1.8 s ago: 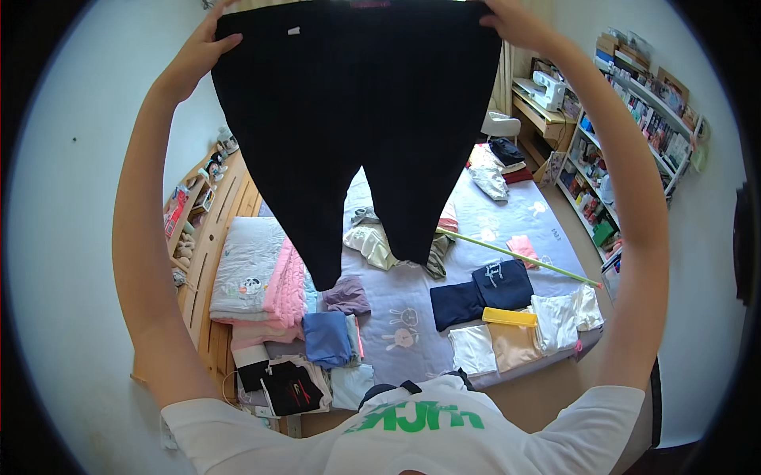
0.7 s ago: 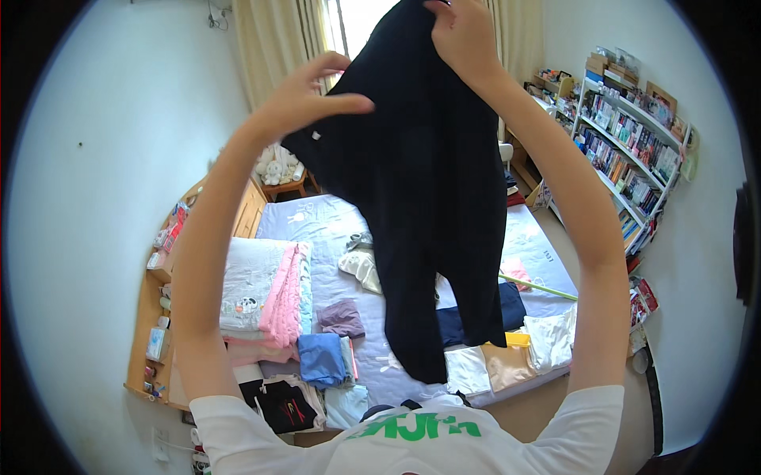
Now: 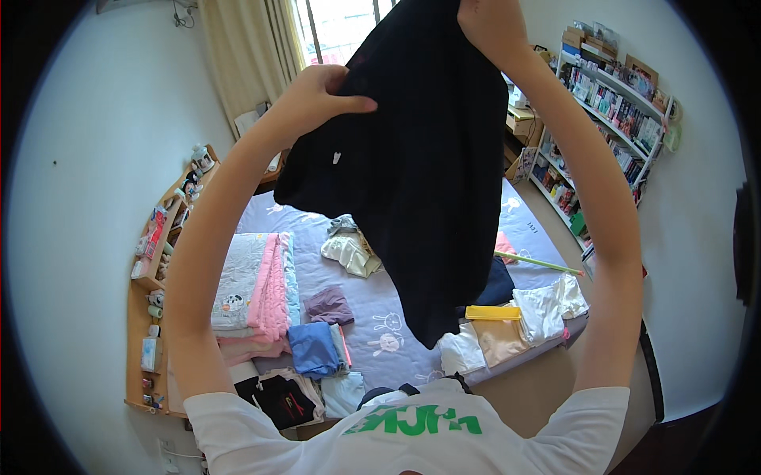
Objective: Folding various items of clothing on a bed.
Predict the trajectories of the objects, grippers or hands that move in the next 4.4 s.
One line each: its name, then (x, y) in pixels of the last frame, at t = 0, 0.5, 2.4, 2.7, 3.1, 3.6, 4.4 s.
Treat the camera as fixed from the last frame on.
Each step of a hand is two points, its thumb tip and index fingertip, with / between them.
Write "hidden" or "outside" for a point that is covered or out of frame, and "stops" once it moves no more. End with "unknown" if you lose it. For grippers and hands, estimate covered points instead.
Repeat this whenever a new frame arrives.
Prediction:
black trousers: (410, 160) (378, 180) (373, 211) (371, 198) (399, 178) (416, 187) (439, 202)
left hand: (372, 107)/(356, 101) (331, 103)/(328, 88) (323, 168)/(303, 148) (356, 98)/(344, 62) (296, 280)/(315, 286) (345, 260)/(378, 245) (341, 251)/(358, 243)
right hand: outside (472, 64)/(456, 39) (436, 130)/(435, 112) (418, 106)/(398, 93) (428, 66)/(417, 47) (441, 80)/(438, 67) (491, 89)/(486, 67)

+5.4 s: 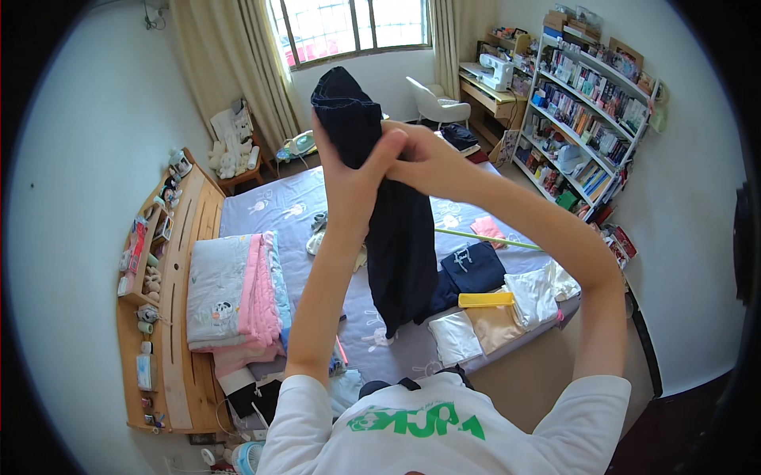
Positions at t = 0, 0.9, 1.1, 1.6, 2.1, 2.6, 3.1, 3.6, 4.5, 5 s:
black trousers: (390, 208) (389, 215) (373, 221) (350, 204) (364, 199) (334, 213) (285, 212) (254, 254) (255, 210) (232, 220)
left hand: (378, 137)/(343, 103) (338, 103)/(348, 92) (328, 113)/(331, 104) (295, 123)/(295, 110) (276, 101)/(261, 71) (300, 123)/(307, 88) (274, 113)/(278, 89) (187, 153)/(185, 135) (196, 116)/(190, 104) (198, 112)/(194, 97)
right hand: (376, 173)/(358, 144) (349, 82)/(337, 73) (375, 88)/(367, 71) (448, 201)/(458, 149) (401, 63)/(412, 19) (403, 188)/(410, 154) (357, 313)/(350, 306) (340, 279)/(323, 286) (371, 250)/(368, 255) (343, 268)/(341, 258)

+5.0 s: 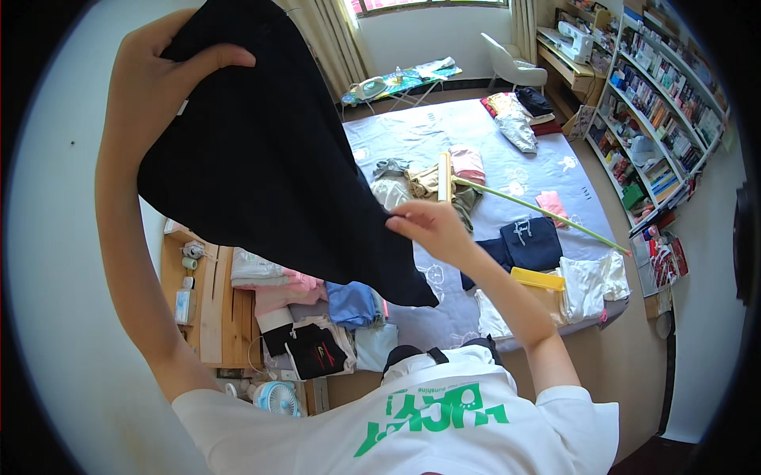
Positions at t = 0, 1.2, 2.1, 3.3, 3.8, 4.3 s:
black trousers: (274, 166) (321, 200) (328, 213) (329, 306) (344, 320) (350, 325)
left hand: (231, 54)/(226, 40) (280, 119)/(276, 103) (269, 151)/(270, 126) (204, 318)/(201, 302) (239, 348)/(231, 330) (237, 343)/(237, 327)
right hand: (395, 225)/(395, 214) (446, 230)/(442, 218) (464, 253)/(470, 241) (438, 293)/(432, 257) (431, 297)/(424, 273) (443, 291)/(435, 268)

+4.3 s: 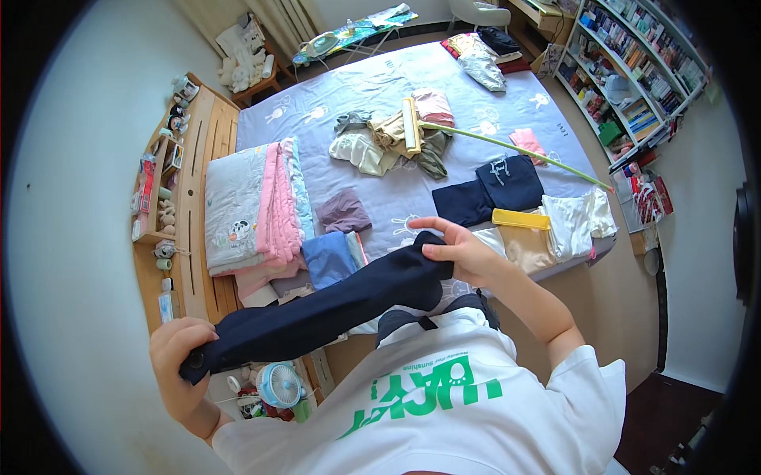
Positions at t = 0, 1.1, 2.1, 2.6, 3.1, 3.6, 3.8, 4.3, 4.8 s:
black trousers: (327, 309) (278, 273) (312, 153) (306, 89) (335, 96) (310, 143) (380, 205) (388, 273) (421, 314)
left hand: (212, 356)/(207, 340) (206, 266)/(193, 246) (213, 150)/(203, 56) (302, 194)/(269, 136) (257, 166)/(259, 110) (266, 183)/(286, 130) (311, 197)/(334, 158) (346, 287)/(362, 269) (375, 346)/(396, 335)
right hand: (425, 250)/(412, 225) (408, 255)/(394, 245) (275, 49)/(283, 26) outside outside outside (341, 35)/(354, 36) (474, 244)/(446, 232) (471, 325)/(467, 313)

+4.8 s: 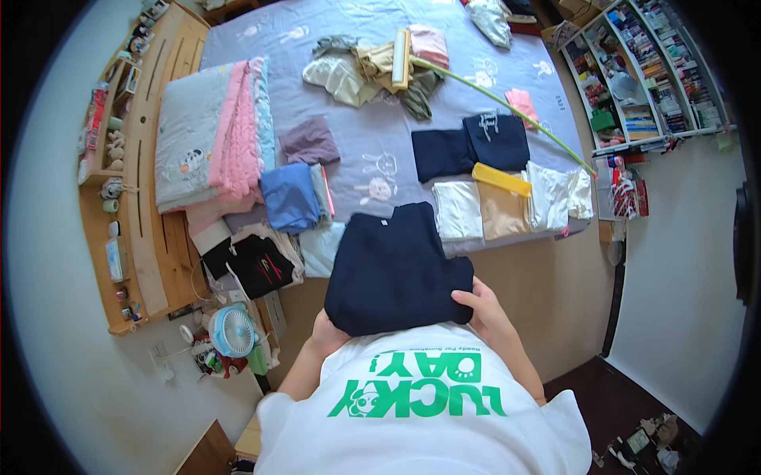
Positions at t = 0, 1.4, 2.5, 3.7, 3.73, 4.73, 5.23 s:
black trousers: (396, 271) (394, 213) (395, 216) (391, 208) (391, 208) (392, 217) (395, 238)
left hand: (341, 302)/(365, 289) (359, 220)/(361, 206) (376, 264)/(374, 267) (372, 205)/(369, 206) (373, 213)/(369, 214) (364, 221)/(370, 225) (358, 254)/(366, 248)
right hand: (453, 293)/(448, 278) (440, 209)/(443, 181) (422, 266)/(426, 266) (411, 212)/(411, 217) (411, 215)/(411, 219) (413, 217)/(413, 229) (430, 231)/(422, 246)

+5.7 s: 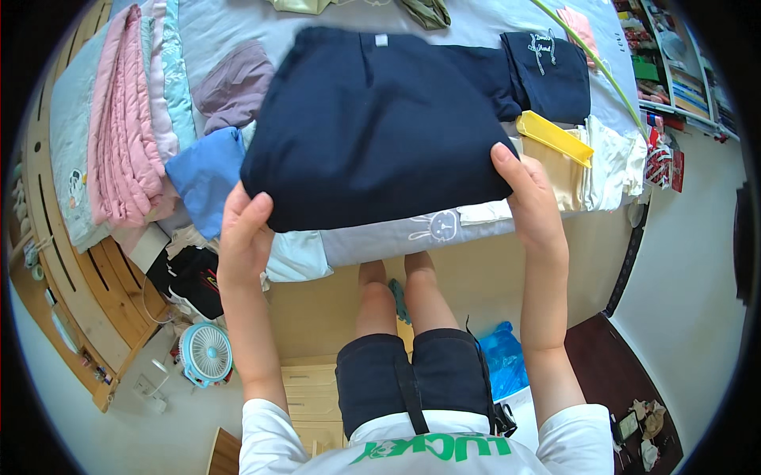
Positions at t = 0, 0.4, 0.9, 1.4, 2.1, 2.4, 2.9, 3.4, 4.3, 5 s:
black trousers: (378, 133) (379, 188) (381, 196) (384, 216) (381, 190) (388, 188) (375, 196) (222, 191) (222, 176) (222, 176)
left hand: (266, 202)/(283, 161) (353, 249)/(343, 229) (351, 233)/(351, 213) (359, 277)/(367, 257) (360, 168)/(345, 158) (359, 196)/(335, 187) (350, 219)/(327, 182) (185, 225)/(160, 211) (258, 173)/(228, 158) (285, 187)/(253, 166)
right hand: (496, 152)/(464, 153) (420, 236)/(427, 232) (409, 234)/(406, 214) (423, 265)/(415, 243) (407, 193)/(413, 181) (420, 197)/(445, 174) (410, 222)/(419, 195) (267, 209)/(273, 166) (321, 9)/(339, 7) outside

